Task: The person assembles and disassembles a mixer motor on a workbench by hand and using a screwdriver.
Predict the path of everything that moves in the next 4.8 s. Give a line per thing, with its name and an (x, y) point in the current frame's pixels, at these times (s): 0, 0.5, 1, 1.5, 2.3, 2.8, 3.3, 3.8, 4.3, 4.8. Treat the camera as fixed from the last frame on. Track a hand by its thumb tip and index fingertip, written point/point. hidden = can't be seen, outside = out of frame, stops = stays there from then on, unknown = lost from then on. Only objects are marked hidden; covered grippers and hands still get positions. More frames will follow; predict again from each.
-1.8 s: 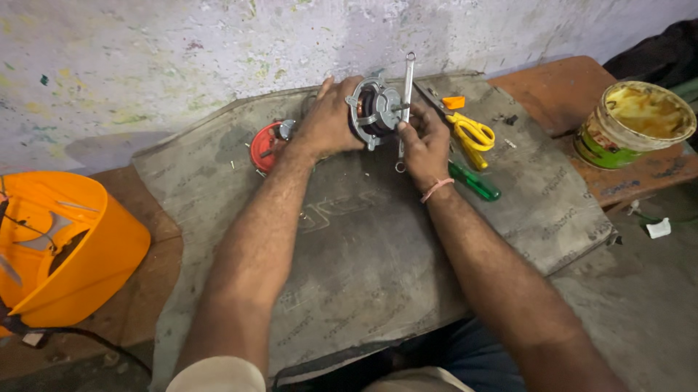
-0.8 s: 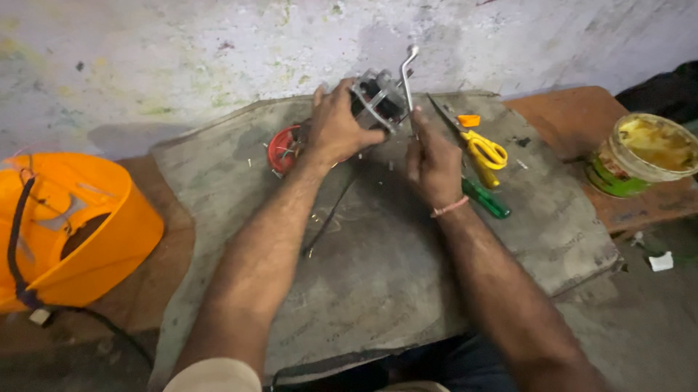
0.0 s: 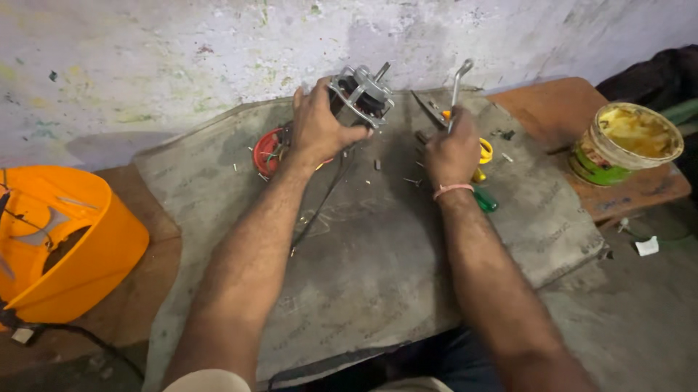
metal mixer motor: (360, 98) (361, 99) (351, 99) (350, 104) (349, 108) (350, 109) (352, 109) (354, 112) (358, 118) (359, 119)
left hand: (369, 134)/(333, 78) (367, 134)/(335, 78) (358, 136)/(325, 80) (356, 140)/(327, 82) (354, 143)/(324, 84) (354, 142)/(325, 84) (355, 144)/(325, 85) (357, 147)/(329, 88) (359, 151)/(334, 88) (359, 152)/(336, 88)
right hand: (446, 126)/(455, 105) (372, 119)/(385, 66) (378, 119)/(369, 79) (371, 122)/(371, 87) (369, 129)/(371, 87) (372, 124)/(380, 81) (368, 128)/(379, 83) (367, 124)/(382, 84) (383, 102)/(379, 93) (388, 94)/(395, 112)

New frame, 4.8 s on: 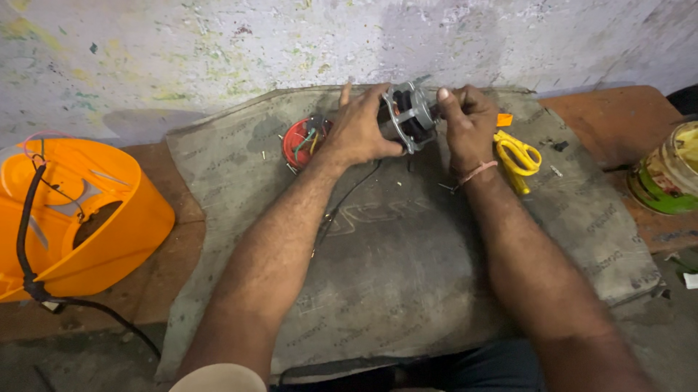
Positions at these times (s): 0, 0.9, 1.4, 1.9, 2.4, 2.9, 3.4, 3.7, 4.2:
green-handled screwdriver: hidden hidden hidden (493, 188) (519, 201) (461, 187) (460, 177) stops
left hand: (402, 152)/(386, 81) (394, 155)/(391, 83) (386, 151)/(397, 87) stops
right hand: (443, 93)/(447, 113) (433, 118)/(439, 113) (448, 98)/(450, 132) (489, 143)/(507, 140) (524, 211)/(531, 195) (476, 201)/(474, 181) (470, 192)/(467, 177) (468, 191)/(464, 174) (465, 191)/(469, 171)

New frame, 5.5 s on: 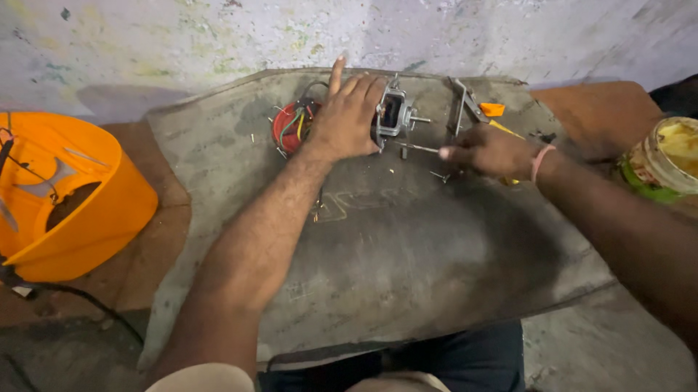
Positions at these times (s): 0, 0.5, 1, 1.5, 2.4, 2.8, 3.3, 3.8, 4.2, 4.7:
green-handled screwdriver: (447, 154) (450, 152) (446, 157) (473, 179) (459, 133) (457, 132) (456, 118) (456, 120) (459, 108) (455, 116)
left hand: (380, 144)/(386, 78) (376, 146)/(383, 82) (377, 139)/(385, 81) (375, 150)/(387, 84) (412, 133)/(390, 90) stops
right hand: (445, 160)/(460, 160) (460, 163)/(471, 145) (438, 162)/(462, 167) (476, 184)/(482, 181) (457, 146)/(459, 122) (455, 143)/(457, 121) (453, 133)/(480, 115) (448, 111)/(463, 144) (463, 124)/(484, 101) (449, 119)/(470, 139)

